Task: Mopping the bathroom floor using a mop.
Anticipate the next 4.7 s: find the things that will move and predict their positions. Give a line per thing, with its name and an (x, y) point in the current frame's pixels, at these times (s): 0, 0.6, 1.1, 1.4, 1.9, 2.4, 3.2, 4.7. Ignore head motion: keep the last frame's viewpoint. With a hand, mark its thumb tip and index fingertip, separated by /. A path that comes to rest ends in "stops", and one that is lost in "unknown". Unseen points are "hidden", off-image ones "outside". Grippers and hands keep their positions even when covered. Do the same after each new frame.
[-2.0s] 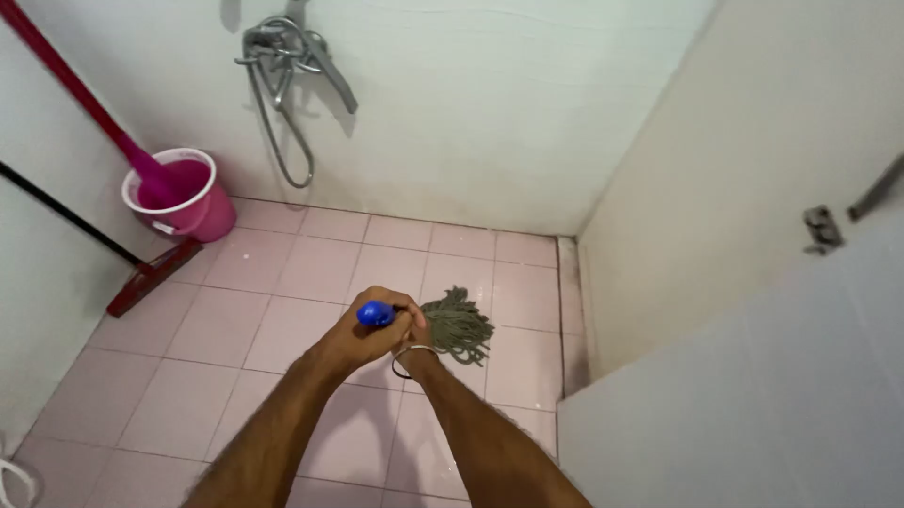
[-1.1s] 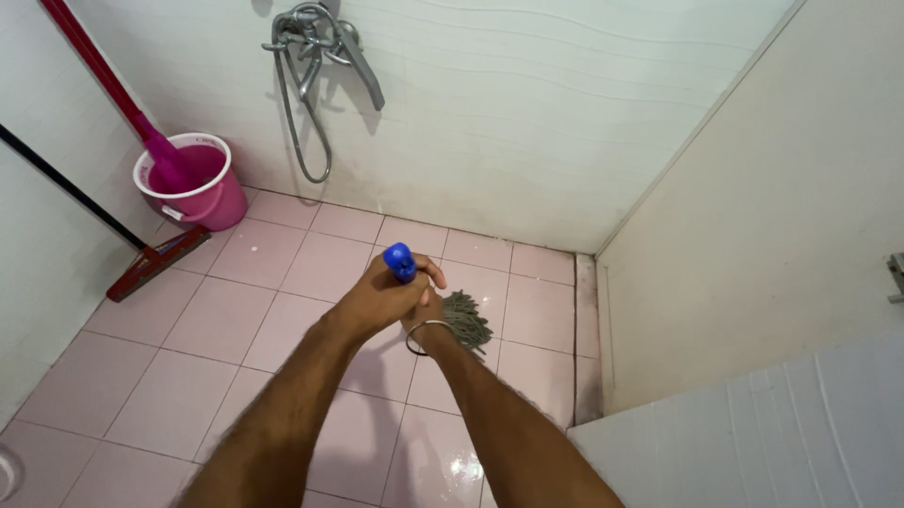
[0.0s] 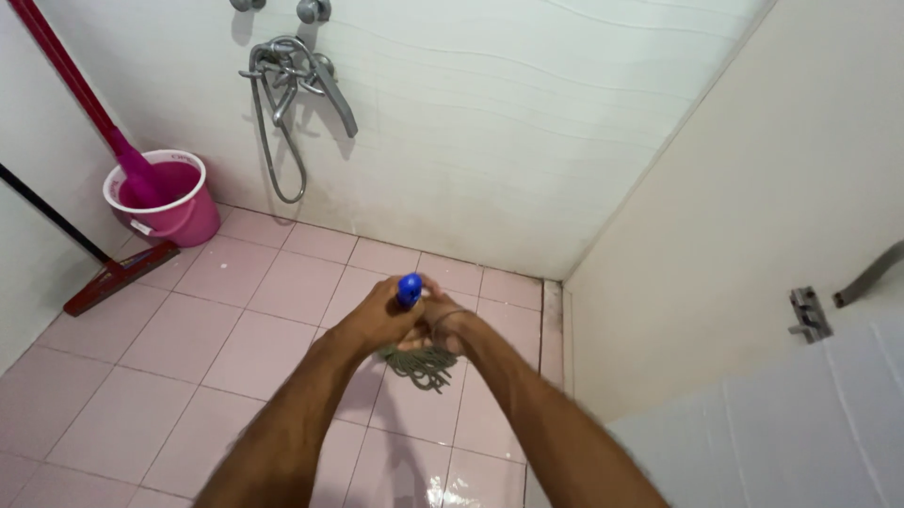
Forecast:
green string mop with blue-tipped handle: (415, 350) (427, 343) (429, 364) (440, 358) (429, 334) (420, 324) (441, 278) (440, 242)
left hand: (419, 307)/(435, 299) (450, 312)/(444, 272) (440, 366)/(460, 352) (428, 350)/(445, 352) (430, 357)/(430, 358) (434, 347)/(428, 351) (459, 297)/(458, 303) (462, 259)/(460, 265)
right hand: (407, 301)/(400, 305) (435, 295)/(431, 311) (448, 333)/(450, 343) (452, 343)/(450, 353) (438, 358)/(433, 367) (432, 355)/(428, 363) (461, 306)/(458, 315) (472, 281)/(479, 284)

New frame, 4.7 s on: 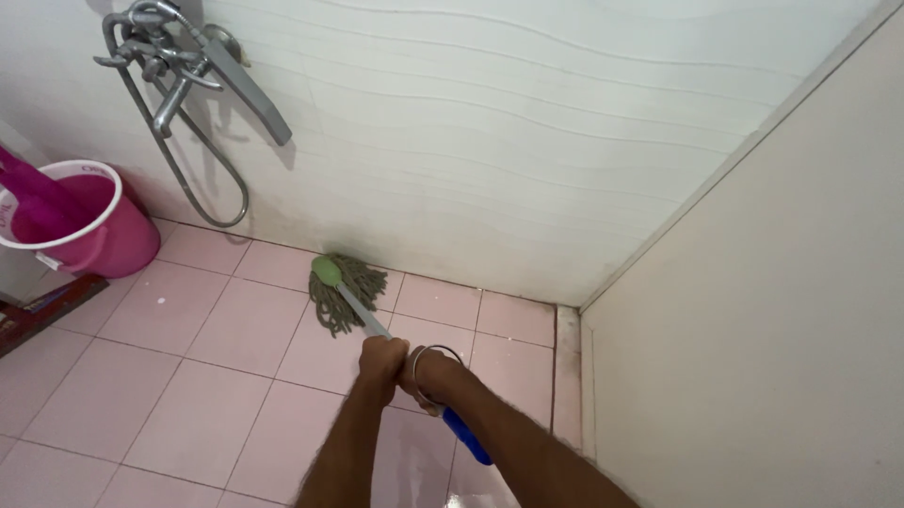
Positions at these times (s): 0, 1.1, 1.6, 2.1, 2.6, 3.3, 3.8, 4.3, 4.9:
green string mop with blue-tipped handle: (366, 316) (383, 280) (343, 283) (287, 289) (270, 281) (224, 278) (177, 287) (134, 267) (108, 258)
left hand: (404, 345)/(402, 353) (433, 315)/(424, 319) (396, 315)/(391, 320) (350, 318)/(347, 323) (330, 311)/(330, 316) (285, 298)/(285, 304) (247, 301)/(249, 307) (207, 277)/(210, 283) (188, 264)/(190, 272)
right hand: (419, 389)/(428, 395) (448, 349)/(453, 353) (412, 346)/(418, 351) (364, 342)/(371, 348) (346, 332)/(357, 334) (308, 312)/(319, 311) (275, 315)/(282, 313) (236, 287)/(242, 285) (212, 263)/(217, 265)

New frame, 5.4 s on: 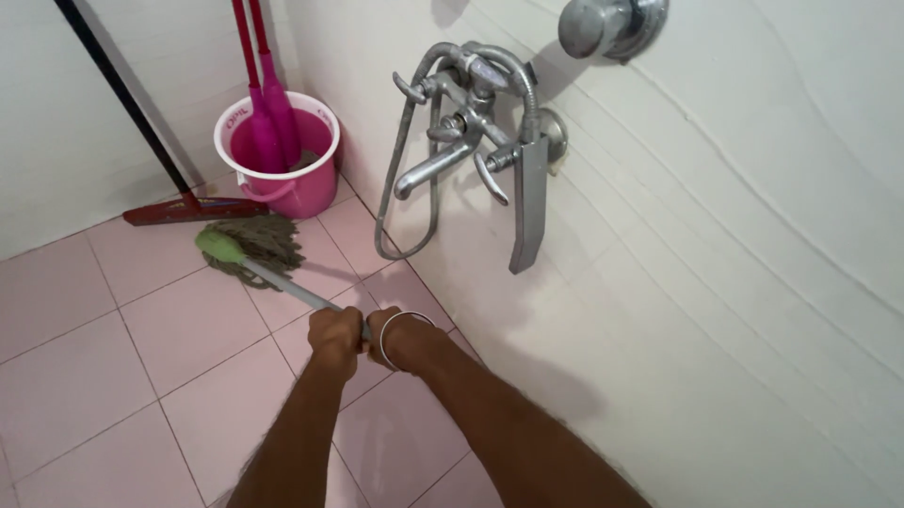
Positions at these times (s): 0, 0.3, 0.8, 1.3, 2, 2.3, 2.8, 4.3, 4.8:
green string mop with blue-tipped handle: (282, 284) (258, 289) (166, 335) (53, 370) outside outside outside outside outside
left hand: (354, 317)/(355, 323) (332, 318)/(332, 325) (264, 350)/(264, 358) (175, 372)/(178, 380) (124, 380)/(129, 387) (116, 384)/(122, 389) (103, 453)/(102, 451) outside outside
right hand: (377, 356)/(390, 354) (357, 354)/(363, 347) (291, 388)/(299, 381) (198, 403)/(210, 397) (153, 405)/(164, 398) (151, 399)/(160, 395) (124, 445)/(133, 437) (30, 507)/(43, 506) outside

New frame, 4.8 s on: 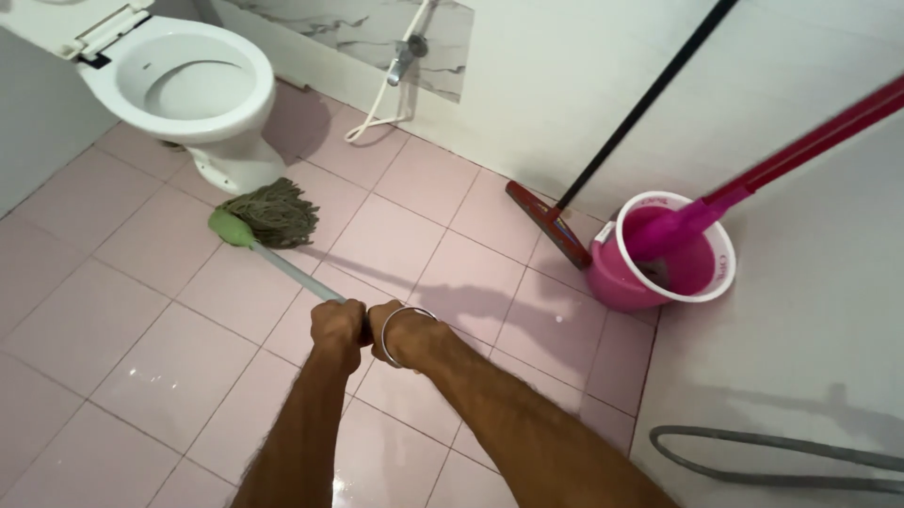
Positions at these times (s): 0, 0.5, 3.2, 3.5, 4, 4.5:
green string mop with blue-tipped handle: (290, 270) (222, 280) outside outside outside outside
left hand: (360, 308)/(358, 313) (300, 314)/(301, 317) outside outside outside outside
right hand: (387, 350)/(392, 351) (312, 352)/(327, 353) outside outside outside (105, 128)/(139, 137)

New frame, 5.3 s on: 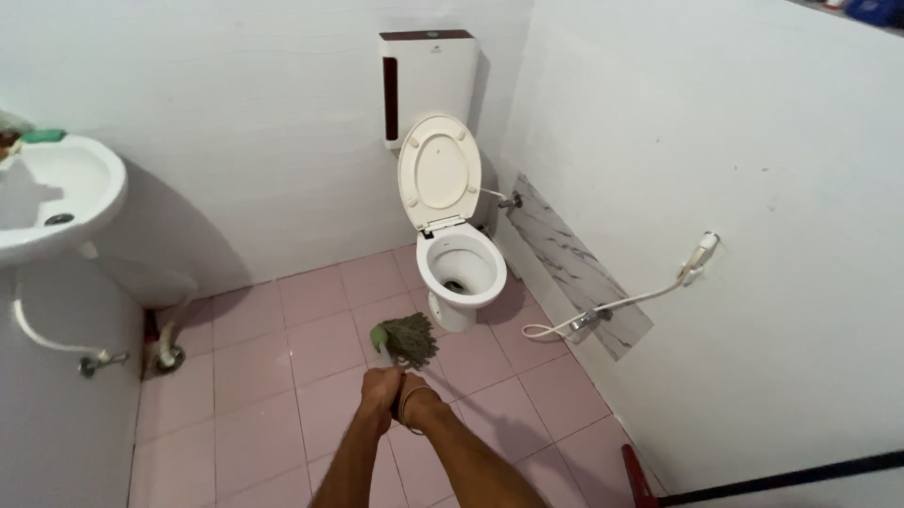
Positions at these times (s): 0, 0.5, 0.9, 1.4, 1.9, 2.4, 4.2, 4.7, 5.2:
green string mop with blue-tipped handle: (386, 358) (393, 368) (386, 381) (372, 391) (396, 366) (420, 356) (398, 360) (396, 351) (392, 346)
left hand: (400, 369)/(406, 376) (396, 384)/(401, 399) (382, 399)/(390, 408) (365, 415)/(373, 422) (391, 379)/(402, 384) (424, 376)/(431, 384) (408, 390)/(414, 398) (412, 376)/(415, 385) (403, 371)/(408, 380)
right hand: (389, 406)/(396, 409) (391, 426)/(399, 426) (373, 441)/(380, 440) (362, 453)/(368, 449) (398, 383)/(391, 394) (429, 369)/(430, 391) (407, 378)/(406, 399) (410, 365)/(411, 381) (403, 363)/(402, 377)

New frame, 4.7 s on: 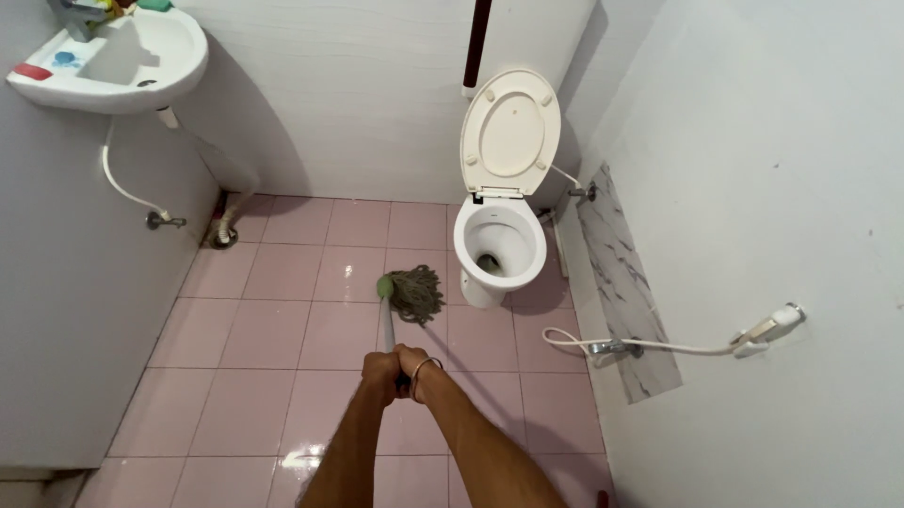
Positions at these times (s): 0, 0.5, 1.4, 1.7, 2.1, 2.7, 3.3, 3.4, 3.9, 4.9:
green string mop with blue-tipped handle: (388, 325) (388, 317) (349, 353) (327, 356) (299, 366) (263, 397) (190, 453) (180, 469) outside outside
left hand: (397, 356)/(398, 367) (391, 347)/(395, 357) (351, 406)/(363, 413) (333, 410)/(345, 418) (317, 416)/(330, 423) (292, 441)/(306, 445) (229, 498)/(249, 498) outside outside outside
right hand: (396, 346)/(389, 363) (389, 340)/(384, 355) (344, 403)/(341, 412) (326, 409)/(324, 415) (310, 415)/(310, 423) (283, 445)/(284, 449) (224, 505)/outside outside outside outside

